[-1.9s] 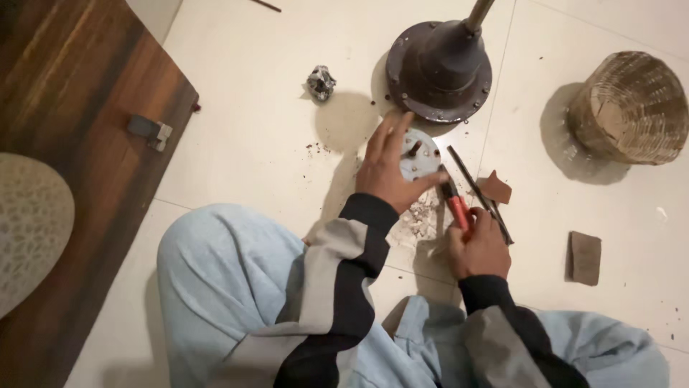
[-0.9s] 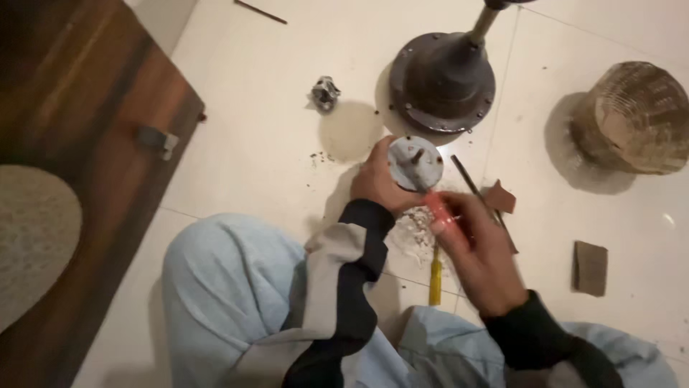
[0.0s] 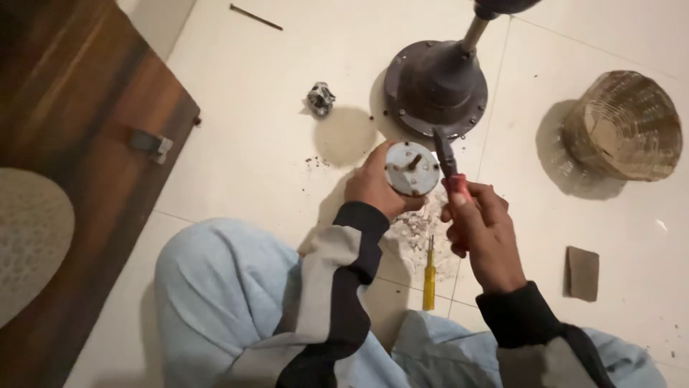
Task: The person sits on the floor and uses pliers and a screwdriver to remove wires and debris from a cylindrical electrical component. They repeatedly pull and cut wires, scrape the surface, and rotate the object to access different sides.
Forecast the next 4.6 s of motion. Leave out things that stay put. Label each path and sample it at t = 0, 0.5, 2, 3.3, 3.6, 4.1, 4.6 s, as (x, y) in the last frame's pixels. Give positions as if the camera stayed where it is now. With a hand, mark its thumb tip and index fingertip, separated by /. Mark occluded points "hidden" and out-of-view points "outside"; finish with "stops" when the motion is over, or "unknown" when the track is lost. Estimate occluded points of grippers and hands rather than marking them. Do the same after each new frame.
red-handled pliers: (455, 185) (437, 196) (456, 181) (467, 166) (468, 171) (452, 186) (480, 200)
left hand: (424, 200)/(396, 147) (428, 200)/(400, 144) (421, 203)/(397, 149) (419, 200)/(387, 132) (423, 197)/(393, 141) (418, 200)/(393, 141) (421, 181)/(375, 152)
right hand: (460, 198)/(449, 191) (437, 208)/(447, 177) (460, 186)/(450, 175) (474, 165)/(461, 159) (481, 171)/(464, 168) (464, 186)/(445, 187) (488, 208)/(474, 195)

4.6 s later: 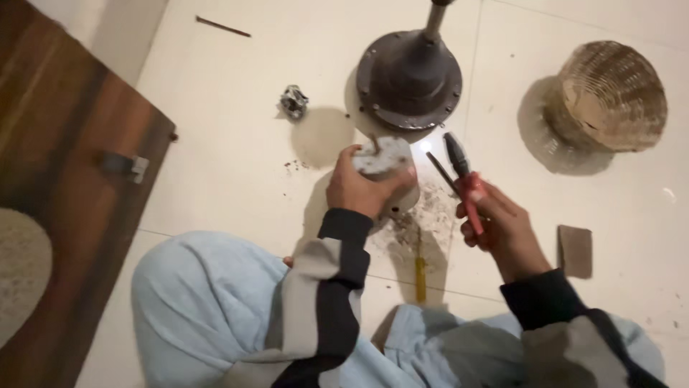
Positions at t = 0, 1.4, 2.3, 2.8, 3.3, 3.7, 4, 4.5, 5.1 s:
red-handled pliers: (468, 186) (422, 224) (437, 231) (459, 231) (446, 227) (432, 226) (496, 223) (434, 217) (428, 215)
left hand: (408, 173)/(360, 149) (374, 161)/(352, 204) (403, 183)/(362, 147) (403, 180)/(356, 148) (403, 179)/(355, 147) (401, 175)/(350, 145) (404, 180)/(355, 147) (406, 178)/(377, 141) (403, 214)/(418, 167)
right hand: (476, 195)/(463, 182) (422, 230)/(414, 217) (423, 242)/(437, 223) (453, 235)/(459, 220) (443, 230)/(441, 216) (422, 236)/(435, 210) (467, 251)/(491, 210) (430, 236)/(424, 232) (415, 202)/(420, 203)

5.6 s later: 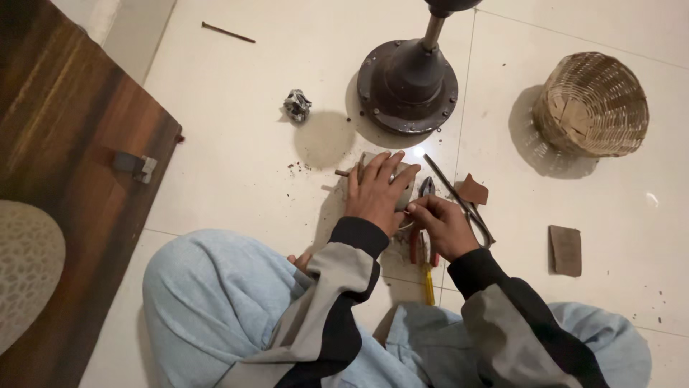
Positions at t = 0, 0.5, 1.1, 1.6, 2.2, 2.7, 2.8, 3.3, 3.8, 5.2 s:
grey cylindrical electric motor: (385, 181) (387, 181) (386, 182) (386, 181) (387, 180) (389, 181) (389, 180) (390, 179) (390, 180) (390, 167)
red-handled pliers: (426, 217) (426, 217) (426, 217) (431, 215) (423, 230) (426, 227) (427, 226) (429, 227) (425, 231) (418, 203)
left hand: (399, 214)/(416, 166) (402, 214)/(416, 165) (413, 210)/(406, 156) (406, 221)/(405, 156) (389, 197)/(404, 154) (393, 195)/(407, 154) (394, 191)/(408, 151) (395, 186)/(409, 151) (398, 184)/(409, 153) (396, 198)/(399, 142)
right hand: (412, 205)/(407, 213) (415, 209)/(409, 215) (423, 247)/(439, 226) (423, 227)/(441, 214) (424, 258)/(411, 230) (425, 247)/(415, 227) (429, 251)/(420, 227) (428, 257)/(424, 243) (426, 257)/(417, 238) (404, 214)/(410, 206)

